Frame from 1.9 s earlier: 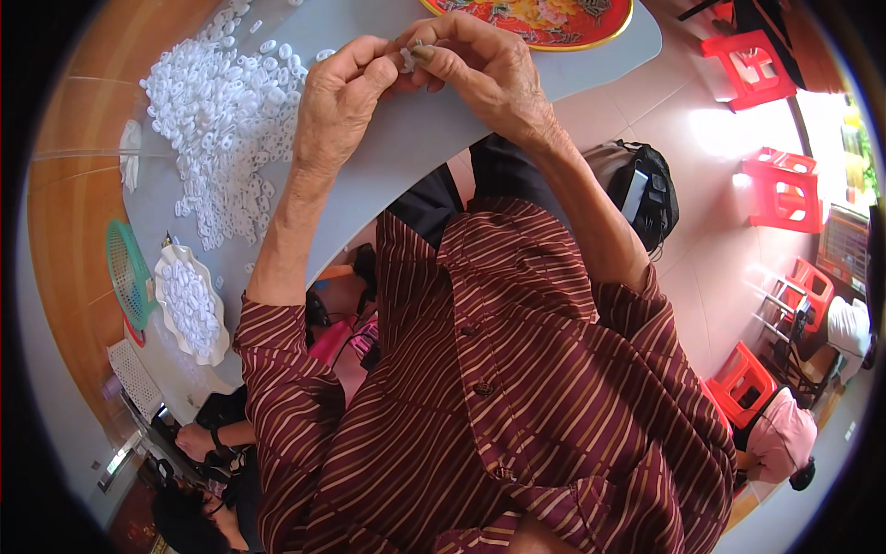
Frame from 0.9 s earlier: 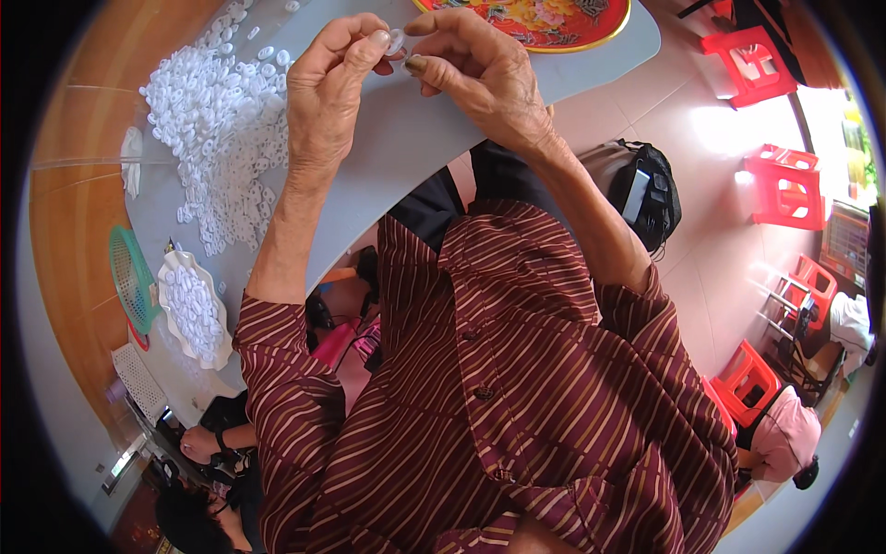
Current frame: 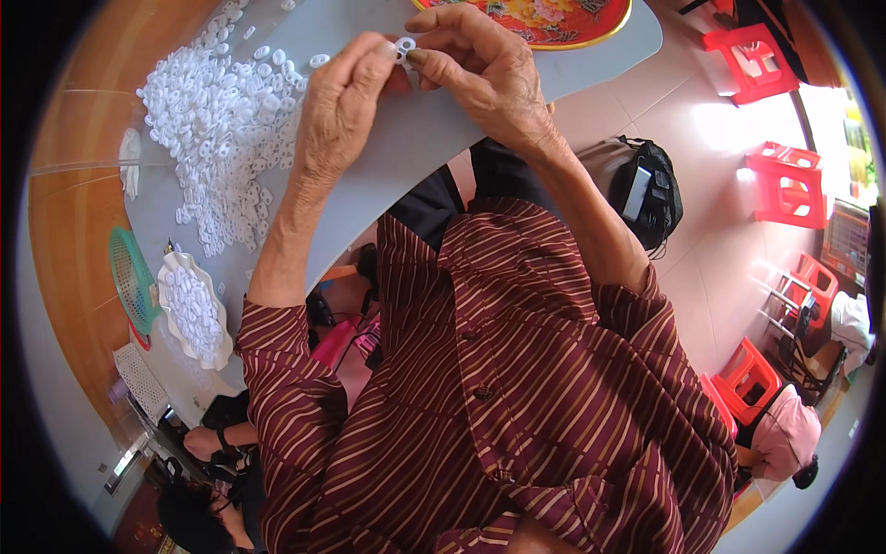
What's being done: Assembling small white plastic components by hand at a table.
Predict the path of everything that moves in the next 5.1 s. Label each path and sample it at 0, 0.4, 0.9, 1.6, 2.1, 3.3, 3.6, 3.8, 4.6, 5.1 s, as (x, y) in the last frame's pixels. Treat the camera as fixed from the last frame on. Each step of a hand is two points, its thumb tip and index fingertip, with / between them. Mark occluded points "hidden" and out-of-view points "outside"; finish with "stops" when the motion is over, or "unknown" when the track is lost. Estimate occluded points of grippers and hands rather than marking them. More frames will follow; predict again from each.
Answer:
white plastic two-hole plate: (403, 58) (404, 67) (401, 67) (404, 78) (408, 80) hidden hidden hidden hidden hidden
white oval plastic cap: (404, 44) (405, 50) (397, 52) (402, 66) (404, 72) hidden hidden hidden hidden hidden
left hand: (388, 45)/(396, 46) (388, 51)/(394, 57) (379, 53)/(385, 61) (386, 68)/(383, 61) (389, 71)/(384, 78) (428, 85)/(424, 83) (426, 84)/(420, 84) (436, 92)/(429, 93) stops
right hand: (421, 56)/(418, 26) (417, 68)/(411, 36) (406, 74)/(406, 38) (402, 94)/(402, 58) (402, 97)/(412, 69) unknown

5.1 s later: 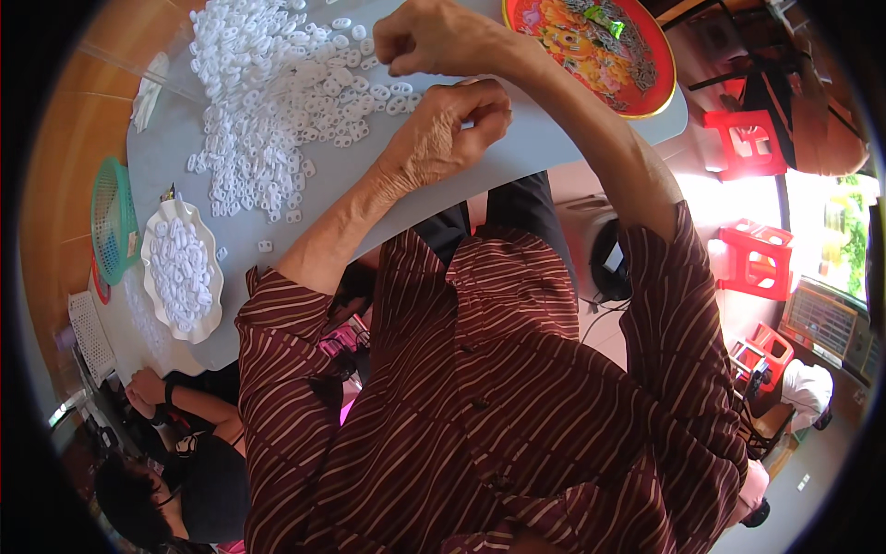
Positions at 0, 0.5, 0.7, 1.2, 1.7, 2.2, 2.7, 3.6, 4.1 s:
white plastic two-hole plate: hidden (465, 59) (475, 69) (462, 69) (472, 80) (468, 86) (470, 85) stops
left hand: (503, 118)/(499, 120) (468, 66)/(462, 77) (467, 70)/(462, 77) (456, 70)/(462, 76) (464, 78)/(470, 84) (459, 85)/(465, 90) (462, 85)/(466, 92) (473, 85)/(473, 93) (467, 81)/(478, 87)
right hand: (398, 69)/(384, 57) (485, 56)/(472, 38) (495, 68)/(486, 55) (491, 72)/(482, 71) (584, 35)/(588, 36) (564, 32)/(567, 32) (579, 44)/(580, 37) (553, 37)/(560, 37) (518, 44)/(507, 41)

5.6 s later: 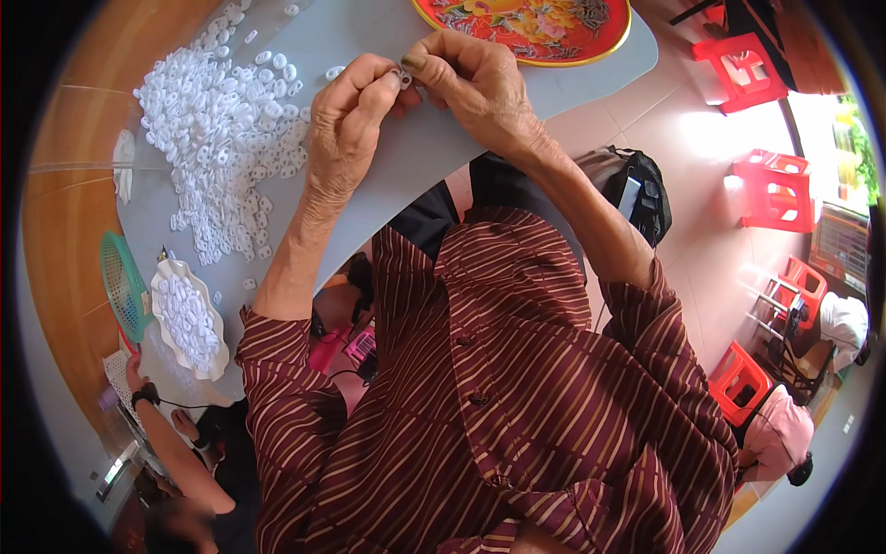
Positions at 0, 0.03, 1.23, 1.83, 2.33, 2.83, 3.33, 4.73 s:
white oval plastic cap: hidden hidden hidden hidden hidden hidden (380, 49) (401, 61)
left hand: (388, 78)/(401, 87) (390, 78)/(403, 87) (404, 82)/(401, 81) (402, 82)/(407, 83) (394, 83)/(399, 77) (333, 76)/(338, 58) (370, 56)/(385, 66) (386, 54)/(390, 66)
right hand: (411, 60)/(409, 70) (411, 61)/(410, 71) (416, 66)/(418, 71) (416, 63)/(417, 69) (408, 74)/(415, 75) (405, 81)/(411, 77) (411, 81)/(406, 65) (417, 75)/(407, 49)

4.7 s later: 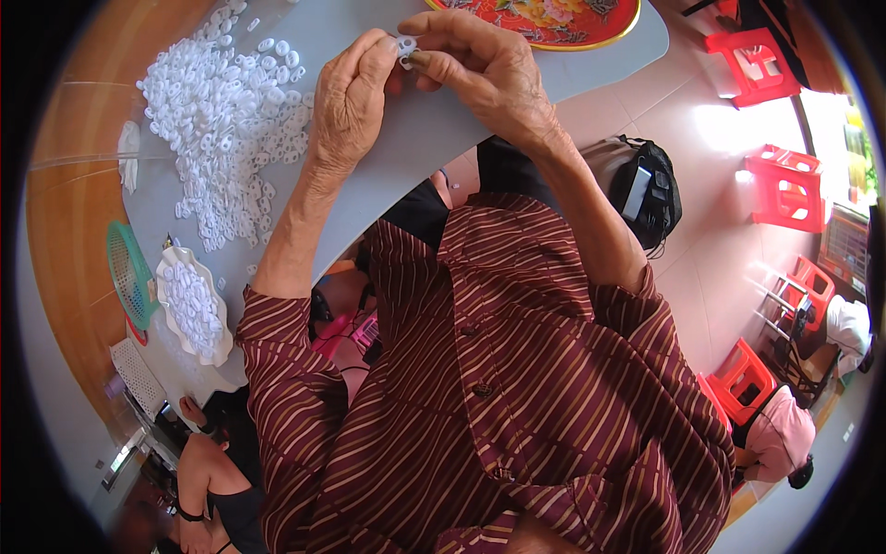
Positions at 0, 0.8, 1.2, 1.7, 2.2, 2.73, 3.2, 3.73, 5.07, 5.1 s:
white plastic two-hole plate: (406, 61) (407, 54) (414, 57) (407, 64) (413, 60) (413, 69) (417, 75) (409, 54) hidden hidden
white oval plastic cap: (404, 44) (400, 39) (404, 41) (410, 46) (411, 49) (411, 58) (416, 70) (408, 48) hidden hidden
left hand: (388, 37)/(393, 49) (383, 35)/(388, 49) (392, 40)/(393, 51) (393, 40)/(397, 55) (395, 44)/(393, 49) (394, 52)/(391, 53) (398, 70)/(400, 66) (401, 55)/(396, 69) (434, 124)/(426, 134) (434, 124)/(427, 135)
right hand: (420, 58)/(410, 32) (420, 68)/(408, 30) (420, 65)/(412, 28) (420, 63)/(415, 28) (406, 75)/(406, 40) (406, 84)/(412, 55) (408, 91)/(422, 69) (421, 58)/(417, 45) (330, 57)/(327, 47) (318, 60)/(314, 51)

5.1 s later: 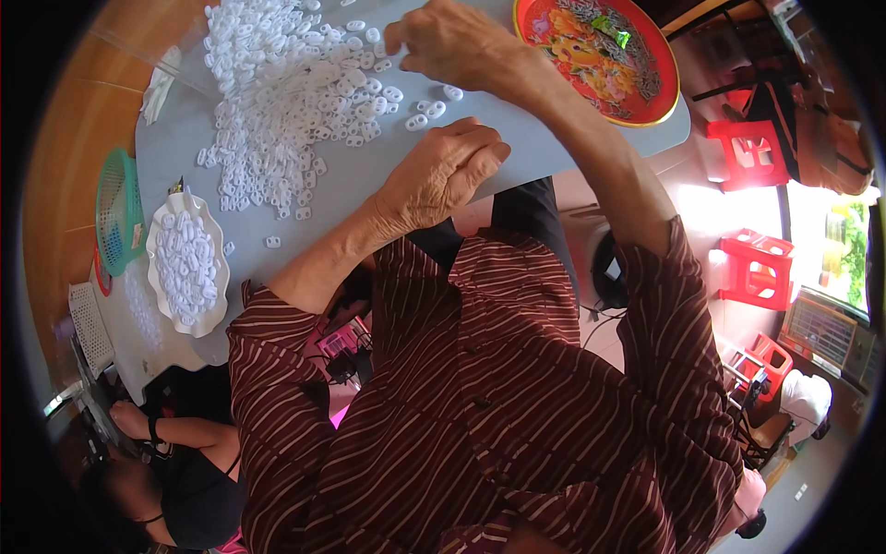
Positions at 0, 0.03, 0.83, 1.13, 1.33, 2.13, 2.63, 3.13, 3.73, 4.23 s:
white plastic two-hole plate: hidden hidden (447, 78) (470, 84) (473, 82) (482, 120) (481, 124) (482, 123) (484, 118) (487, 112)
left hand: (505, 156)/(489, 162) (504, 156)/(489, 162) (430, 67)/(450, 95) (453, 76)/(466, 95) (474, 85)/(479, 94) (475, 119)/(482, 127) (474, 125)/(479, 132) (476, 123)/(480, 131) (481, 118)/(481, 126) (482, 109)/(486, 118)
right hand: (411, 63)/(410, 52) (399, 61)/(398, 52) (464, 78)/(453, 66) (488, 88)/(477, 72) (496, 89)/(486, 77) (593, 66)/(592, 59) (596, 46)/(599, 43) (582, 61)/(582, 56) (586, 52)/(596, 53) (505, 103)/(495, 101)

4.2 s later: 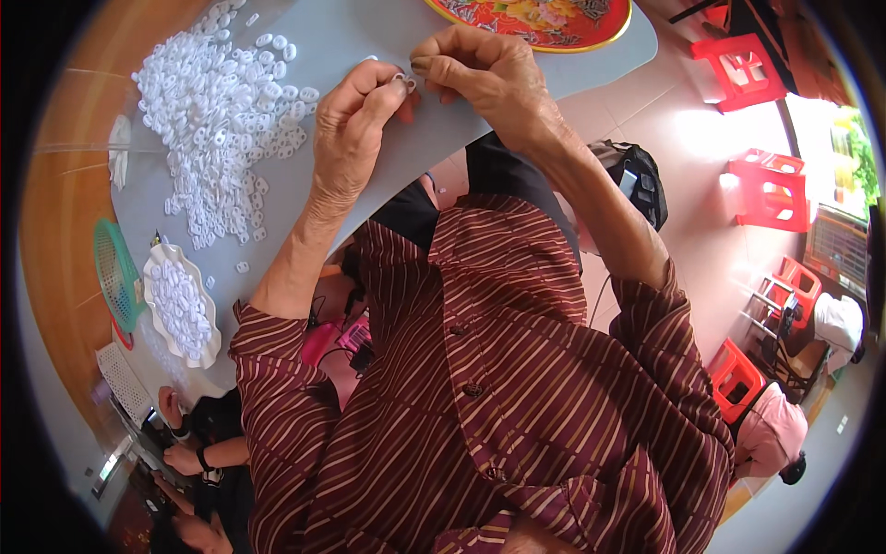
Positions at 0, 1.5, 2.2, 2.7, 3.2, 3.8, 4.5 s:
white plastic two-hole plate: (406, 82) (416, 85) (412, 80) (413, 76) (424, 61) (431, 55) (433, 55)
left hand: (397, 81)/(408, 88) (409, 87)/(417, 91) (408, 85)/(413, 88) (411, 88)/(413, 89) (343, 60)/(341, 54) (379, 59)/(387, 52) (395, 42)/(400, 34)
right hand: (420, 67)/(413, 67) (421, 73)/(415, 75) (414, 65)/(420, 70) (418, 80)/(428, 83) (425, 67)/(424, 66) (432, 65)/(421, 56) (435, 63)/(426, 45)

